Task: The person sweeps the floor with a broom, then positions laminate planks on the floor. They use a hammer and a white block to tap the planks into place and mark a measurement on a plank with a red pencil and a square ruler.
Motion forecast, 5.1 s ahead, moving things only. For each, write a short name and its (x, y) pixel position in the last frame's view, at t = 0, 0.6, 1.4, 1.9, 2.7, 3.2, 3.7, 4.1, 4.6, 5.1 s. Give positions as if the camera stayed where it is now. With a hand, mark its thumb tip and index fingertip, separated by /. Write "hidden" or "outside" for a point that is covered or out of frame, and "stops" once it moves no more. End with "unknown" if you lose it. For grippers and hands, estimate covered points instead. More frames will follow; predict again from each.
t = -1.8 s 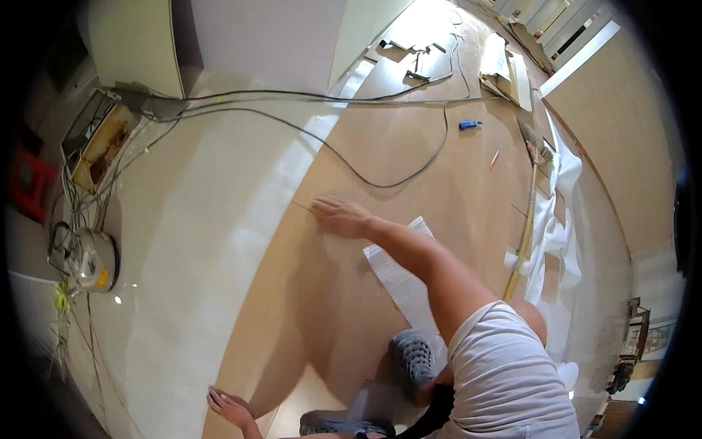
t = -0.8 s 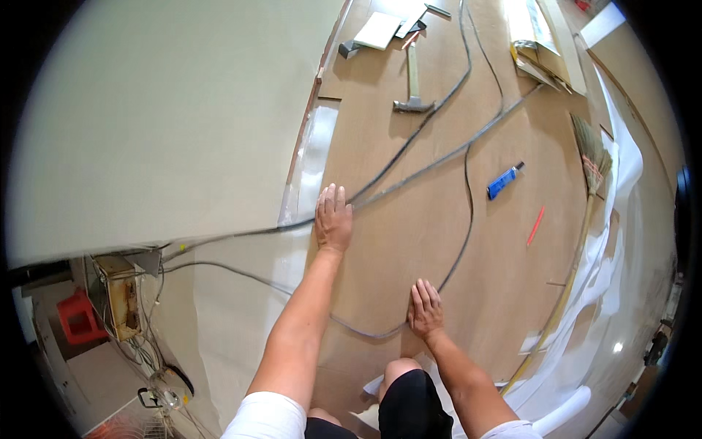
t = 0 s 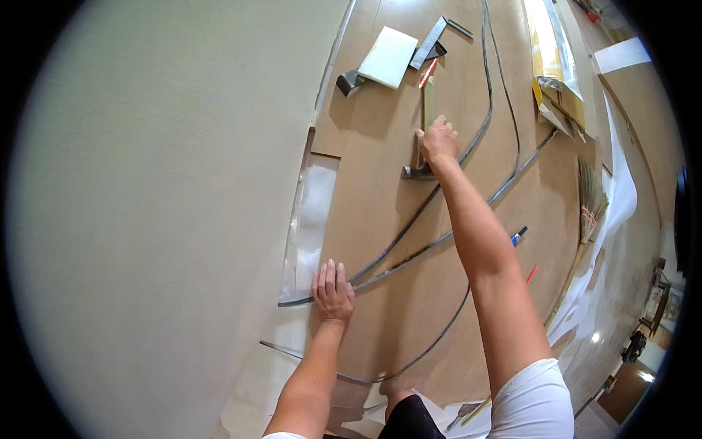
claw hammer: (427, 140) (401, 96) (489, 377) outside (461, 435) outside outside outside outside outside
white tapping block: (388, 57) (382, 61) (459, 353) outside outside outside outside outside outside outside
left hand: (347, 283)/(341, 265) (345, 288)/(338, 270) (346, 278)/(336, 261) (364, 435)/(360, 421) outside outside outside outside outside outside
right hand: (424, 131)/(442, 125) (390, 84)/(395, 92) (475, 373)/(477, 370) outside (479, 427)/(464, 418) outside outside outside outside outside

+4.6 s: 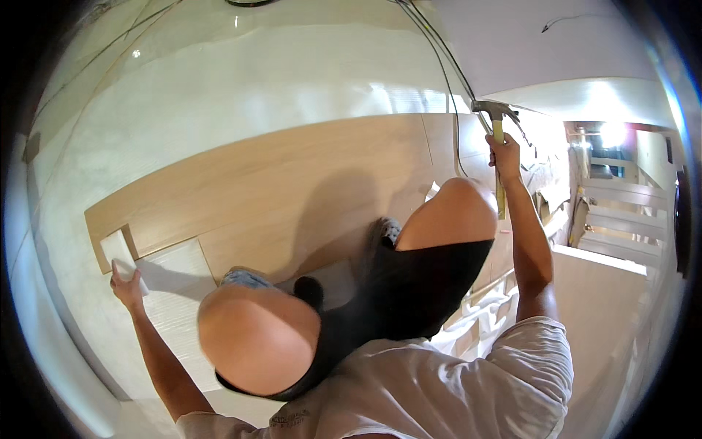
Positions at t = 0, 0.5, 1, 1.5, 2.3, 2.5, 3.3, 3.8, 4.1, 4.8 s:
claw hammer: (499, 143) (494, 130) (454, 79) (80, 172) (78, 244) (81, 247) (91, 258) (171, 182) (238, 235) (270, 225)
white tapping block: (122, 259) (99, 255) (96, 239) (87, 259) (87, 259) (87, 259) (87, 259) (93, 214) (67, 246) (120, 180)
left hand: (135, 272)/(111, 260) (115, 262)/(93, 256) (114, 243)/(94, 230) (112, 221)/(100, 235) (114, 226)/(101, 239) (109, 218)/(96, 229) (111, 221)/(98, 232) (116, 210)/(110, 213) (76, 249)/(69, 247) (115, 205)/(111, 169)
right hand: (486, 136)/(490, 141) (493, 148)/(498, 152) (449, 88)/(458, 89) (83, 170)/(80, 162) (74, 237)/(74, 237) (52, 239)/(54, 237) (69, 243)/(68, 238) (176, 188)/(170, 178) (238, 241)/(237, 224) (265, 234)/(271, 219)

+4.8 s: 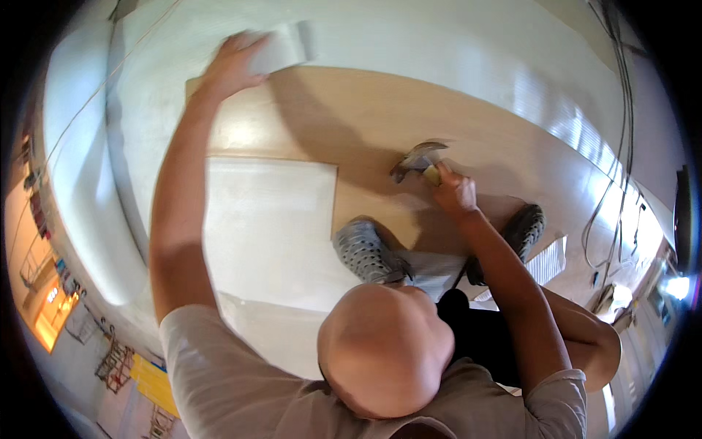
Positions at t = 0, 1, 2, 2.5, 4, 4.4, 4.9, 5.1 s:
claw hammer: (432, 173) (473, 92) outside hidden hidden (391, 13) (413, 1) (468, 25)
white tapping block: (279, 48) (381, 49) (373, 54) stops
left hand: (258, 73)/(270, 32) (415, 94)/(394, 65) (422, 94)/(403, 70) (398, 89)/(381, 67) (408, 94)/(391, 73) (406, 97)/(389, 75) (411, 95)/(396, 74) (410, 93)/(398, 72)
right hand: (424, 180)/(434, 167) (466, 97)/(472, 87) outside outside outside outside (430, 8)/(425, 0) (479, 37)/(468, 18)

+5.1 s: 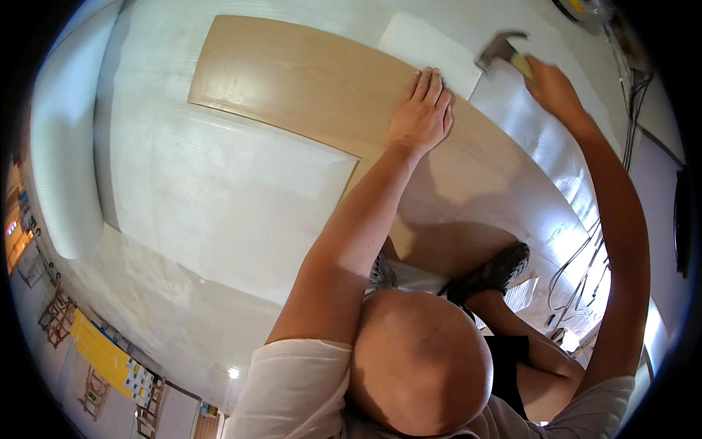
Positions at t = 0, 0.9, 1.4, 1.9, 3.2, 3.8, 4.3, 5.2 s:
claw hammer: (522, 65) (576, 227) (548, 297) (522, 284) hidden (597, 278) (607, 194) outside
white tapping block: (432, 54) (432, 54) (432, 54) (432, 54) (436, 68) outside (193, 56) (176, 70)
left hand: (449, 106)/(444, 81) (324, 190)/(322, 160) (300, 220)/(302, 199) (343, 126)/(355, 96) (393, 76)/(424, 39) outside (178, 57)/(177, 53) (209, 45)/(175, 56)
right hand: (529, 80)/(525, 58) (581, 243)/(584, 231) (542, 299)/(546, 302) (520, 282)/(525, 282) (528, 293)/(535, 291) (588, 289)/(590, 280) (595, 194)/(604, 199) outside

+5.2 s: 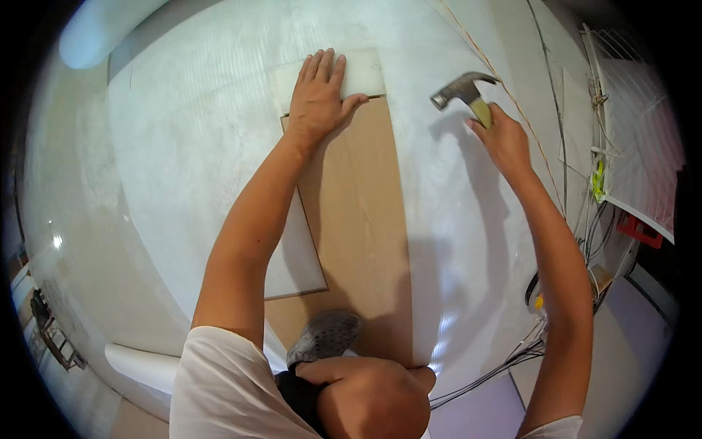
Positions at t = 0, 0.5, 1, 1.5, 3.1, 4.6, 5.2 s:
claw hammer: (480, 112) (440, 111) (447, 111) (345, 38) hidden (304, 430) outside
white tapping block: (329, 80) (332, 81) (328, 87) (328, 87) (428, 209) (423, 415) (416, 418)
left hand: (364, 96)/(339, 57) (354, 103)/(337, 63) (375, 131)/(353, 101) (375, 131)/(359, 106) (418, 212)/(436, 181) (416, 406)/(430, 404) (397, 415)/(411, 411)
right hand: (468, 123)/(483, 122) (425, 114)/(445, 121) (431, 112)/(447, 115) (361, 31)/(350, 28) (308, 434)/(305, 432) (307, 428)/(303, 427) outside

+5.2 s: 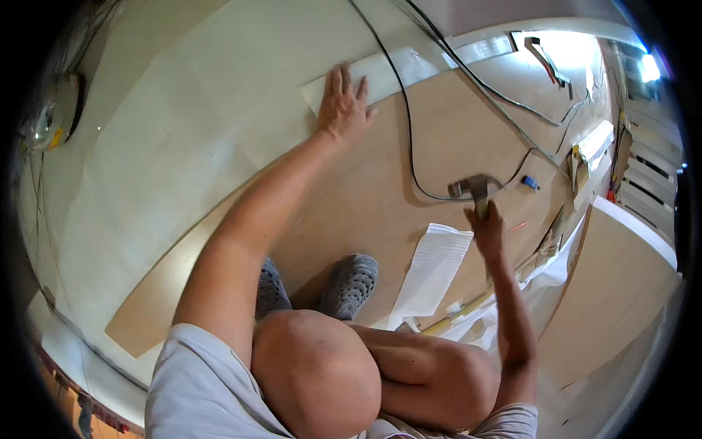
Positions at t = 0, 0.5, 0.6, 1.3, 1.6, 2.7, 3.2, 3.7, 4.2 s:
claw hammer: (482, 209) (386, 57) (362, 32) (407, 92) (442, 243) (253, 77) (287, 76) (421, 249) (437, 245)
white tapping block: (335, 93) (337, 89) (337, 89) (337, 89) (334, 81) (255, 146) (255, 146) (274, 119) (310, 180)
left hand: (379, 111)/(367, 77) (390, 141)/(378, 107) (387, 142)/(374, 108) (380, 136)/(373, 108) (366, 93)/(363, 65) (293, 167)/(290, 147) (298, 167)/(296, 145) (282, 133)/(278, 101) (290, 188)/(299, 147)
right hand: (467, 210)/(479, 211) (364, 3)/outside (367, 24)/(353, 19) (407, 105)/(409, 92) (434, 246)/(438, 236) (275, 65)/(276, 64) (297, 83)/(288, 71) (414, 256)/(422, 248) (429, 245)/(445, 236)

